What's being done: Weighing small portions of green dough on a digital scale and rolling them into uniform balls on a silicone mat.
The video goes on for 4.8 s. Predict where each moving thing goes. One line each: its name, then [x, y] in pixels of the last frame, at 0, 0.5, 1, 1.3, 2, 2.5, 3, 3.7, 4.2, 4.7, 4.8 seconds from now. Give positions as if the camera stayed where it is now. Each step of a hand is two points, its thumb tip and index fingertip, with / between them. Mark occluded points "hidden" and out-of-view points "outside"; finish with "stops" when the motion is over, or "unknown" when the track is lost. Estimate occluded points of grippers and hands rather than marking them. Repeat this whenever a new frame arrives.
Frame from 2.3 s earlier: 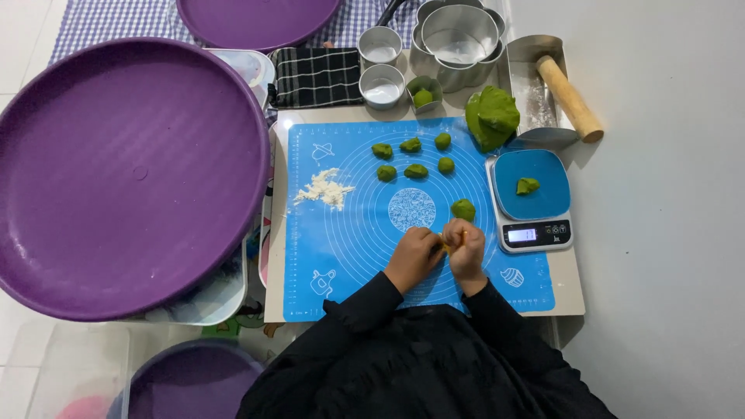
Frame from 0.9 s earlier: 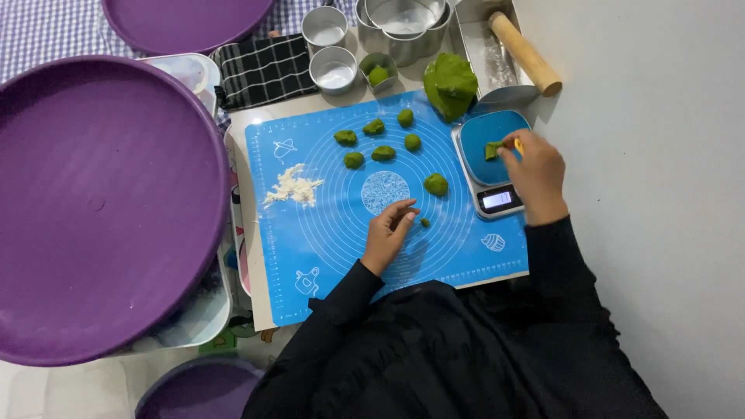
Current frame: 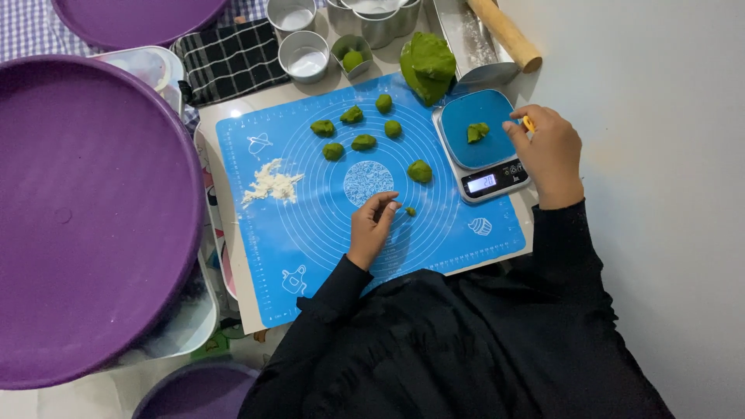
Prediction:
yellow plastic dough cutter: [529, 125] [512, 150] [482, 141] [431, 214] [416, 212] [419, 205] [421, 205] [416, 215] [420, 209] stops
small green dough portion: [477, 133] [474, 134] [467, 133] [387, 209] [391, 206] [391, 199] [393, 202] [393, 210] [394, 217] [395, 224] [394, 225]
left hand: [394, 204]/[399, 194] [389, 202]/[395, 195] [386, 201]/[395, 194] [398, 209]/[397, 195] [391, 214]/[393, 181] [397, 208]/[396, 187] [395, 208]/[398, 190] [384, 200]/[394, 196] [394, 209]/[411, 200] [389, 206]/[414, 208] [392, 207]/[412, 216]
right hand: [508, 120]/[516, 116] [463, 145]/[481, 121] [465, 142]/[467, 128] [396, 219]/[385, 203] [401, 214]/[396, 198] [397, 203]/[399, 198] [395, 206]/[401, 198] [396, 218]/[397, 210] [399, 209]/[418, 213] [396, 205]/[415, 211] [392, 210]/[413, 213]

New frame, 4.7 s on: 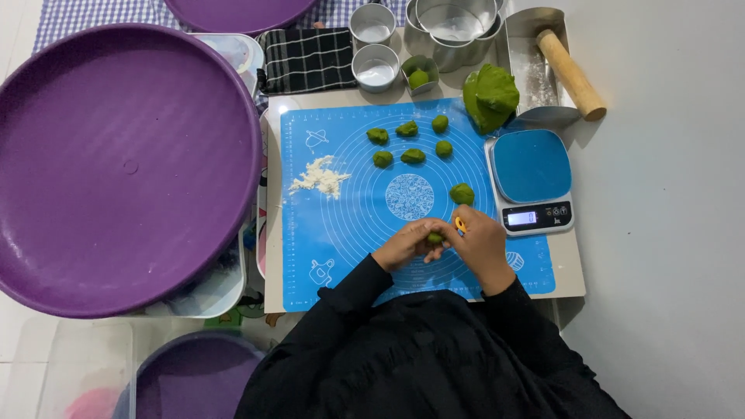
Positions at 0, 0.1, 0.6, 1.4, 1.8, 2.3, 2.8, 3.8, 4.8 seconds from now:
yellow plastic dough cutter: [461, 225] [457, 227] [453, 232] [457, 228] [455, 230] [451, 240] [450, 236] stops
small green dough portion: [434, 239] [433, 240] [431, 228] [430, 235] [426, 227] [420, 224] [414, 222] [414, 223] [419, 212]
left hand: [431, 220]/[454, 228] [433, 222]/[451, 235] [428, 226]/[442, 220] [429, 218]/[440, 228] [420, 222]/[436, 218] [409, 205]/[421, 213] [409, 210]/[416, 203] [408, 205]/[424, 200] [429, 221]/[425, 195]
right hand: [440, 221]/[456, 230] [434, 224]/[455, 232] [428, 238]/[440, 232] [435, 221]/[447, 232] [432, 227]/[442, 229] [435, 249]/[441, 240] [435, 243]/[441, 227] stops

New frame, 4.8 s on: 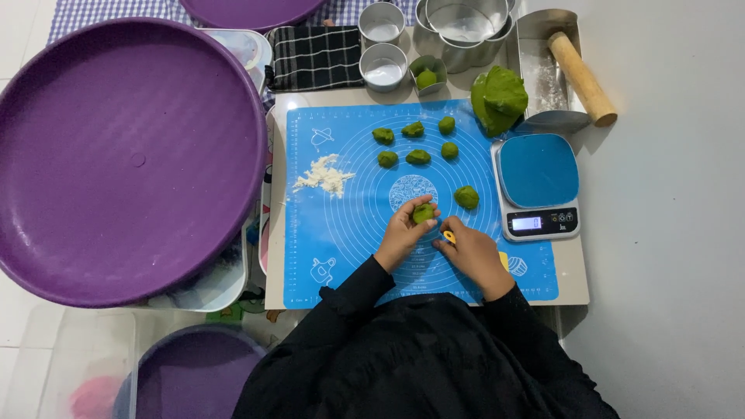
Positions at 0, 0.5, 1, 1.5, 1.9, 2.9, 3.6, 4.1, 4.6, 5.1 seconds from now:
yellow plastic dough cutter: [451, 237] [451, 238] [451, 238] [450, 237] [449, 237] [450, 238] [450, 239] [452, 237] [462, 236] [419, 163]
small green dough portion: [424, 213] [428, 221] [409, 216] [417, 222] [417, 230] [413, 232] [410, 225] [408, 220] [414, 220] [399, 162]
left hand: [433, 223]/[430, 196] [423, 211]/[433, 205] [417, 210]/[423, 206] [413, 216]/[426, 198] [415, 209]/[427, 202] [407, 206]/[404, 188] [414, 209]/[409, 196] [403, 213]/[388, 184] [401, 204]/[406, 185] [365, 202]/[371, 182]
right hand: [440, 246]/[443, 234] [438, 245]/[442, 232] [437, 244]/[442, 233] [438, 244]/[443, 233] [436, 245]/[442, 234] [437, 245]/[443, 234] [436, 246]/[443, 236] [439, 243]/[439, 224] [419, 235]/[417, 211] [400, 175]/[400, 155]

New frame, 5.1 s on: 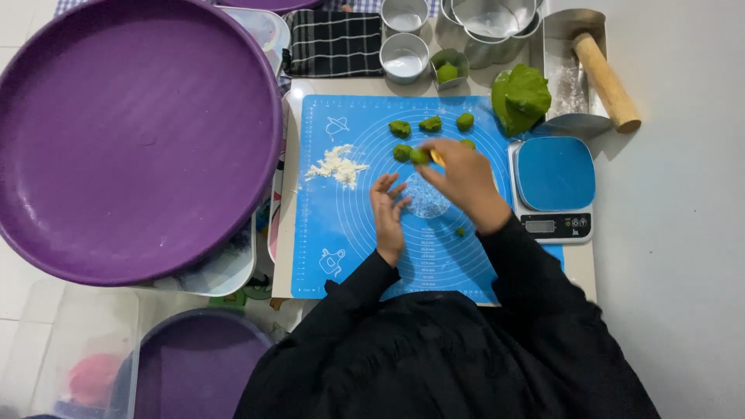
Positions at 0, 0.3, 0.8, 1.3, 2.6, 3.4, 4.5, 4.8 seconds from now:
yellow plastic dough cutter: [439, 158] [428, 125] [469, 164] [495, 240] [468, 240] [457, 233] [447, 226] [444, 225]
small green dough portion: [419, 156] [368, 123] stops
medium green dough lump: [482, 197] [482, 197] [482, 197] [482, 197] [427, 224] [431, 220] [435, 224] [431, 226]
left hand: [381, 195]/[387, 175] [358, 198]/[358, 183] [386, 198]/[386, 185] [398, 203]/[400, 191] [440, 236]/[436, 207] [431, 225]/[440, 208] [438, 226]/[437, 223] [438, 226]/[435, 224]
right hand: [419, 169]/[421, 149] [374, 133]/[372, 113] [395, 158]/[398, 141] [459, 234]/[461, 228] [431, 233]/[430, 217] [430, 228]/[436, 210] [497, 219]/[472, 229] [487, 216]/[466, 229]

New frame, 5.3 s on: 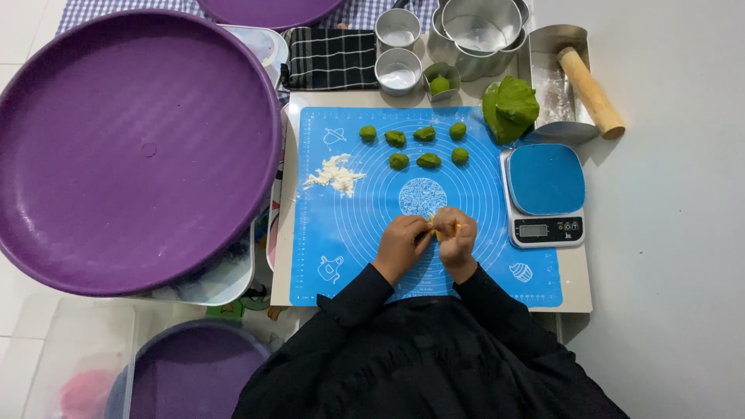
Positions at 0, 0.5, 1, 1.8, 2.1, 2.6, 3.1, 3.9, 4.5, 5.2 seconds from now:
yellow plastic dough cutter: [435, 228] [436, 225] [436, 222] [433, 224] [428, 223] [436, 224] [431, 229] [424, 238] [440, 237] [445, 227]
medium green dough lump: [427, 232] [426, 232] [426, 232] [426, 230] [422, 227] hidden hidden [441, 222] stops
small green dough portion: hidden hidden hidden hidden hidden hidden hidden [400, 232] [419, 217] [427, 221]
left hand: [434, 231]/[431, 230] [432, 241]/[427, 228] [431, 235]/[427, 228] [430, 235]/[427, 226] [428, 230]/[425, 221] [431, 233]/[431, 227] [429, 228]/[430, 222] [388, 207]/[400, 228] [412, 211]/[424, 204] [416, 219]/[411, 188]
right hand: [468, 221]/[449, 237] [443, 217]/[436, 234] [481, 188]/[464, 207] [470, 206]/[453, 224] [456, 207]/[441, 227] [479, 208]/[458, 224] [457, 203]/[443, 223] [399, 242]/[401, 224] [419, 226]/[420, 222] [425, 225]/[425, 209]

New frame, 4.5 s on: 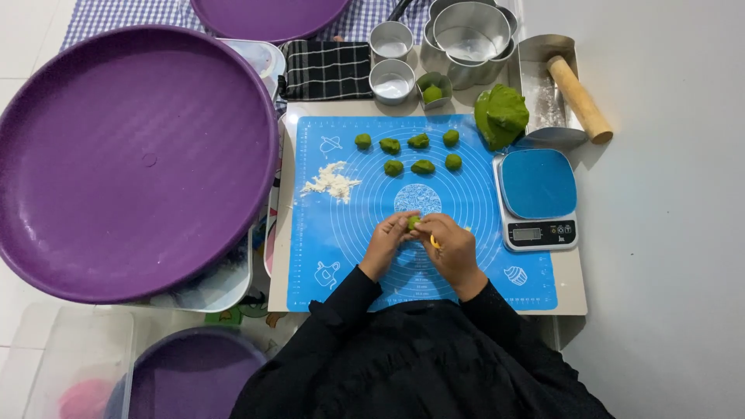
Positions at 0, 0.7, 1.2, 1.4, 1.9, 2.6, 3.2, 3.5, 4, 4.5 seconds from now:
yellow plastic dough cutter: [434, 241] [440, 232] [544, 185] [567, 195] [569, 178] [577, 206] [555, 170] [461, 185] [423, 173] [455, 178]
small green dough portion: [413, 222] [421, 226] [525, 181] [528, 176] [535, 177] [535, 177] [538, 164] [394, 167] [362, 169] [363, 169]
left hand: [407, 217]/[419, 210] [411, 224]/[406, 193] [407, 225]/[415, 199] [406, 224]/[421, 206] [409, 224]/[425, 211] [413, 228]/[424, 212] [411, 225]/[422, 212] [365, 213]/[367, 199] [360, 212]/[360, 199] [366, 212]/[368, 199]
right hand: [413, 230]/[414, 227] [420, 229]/[420, 214] [524, 185]/[531, 182] [529, 172]/[536, 171] [563, 169]/[562, 160] [536, 184]/[549, 169] [537, 162]/[544, 165] [394, 173]/[395, 162] [371, 167]/[362, 159] [395, 165]/[401, 153]

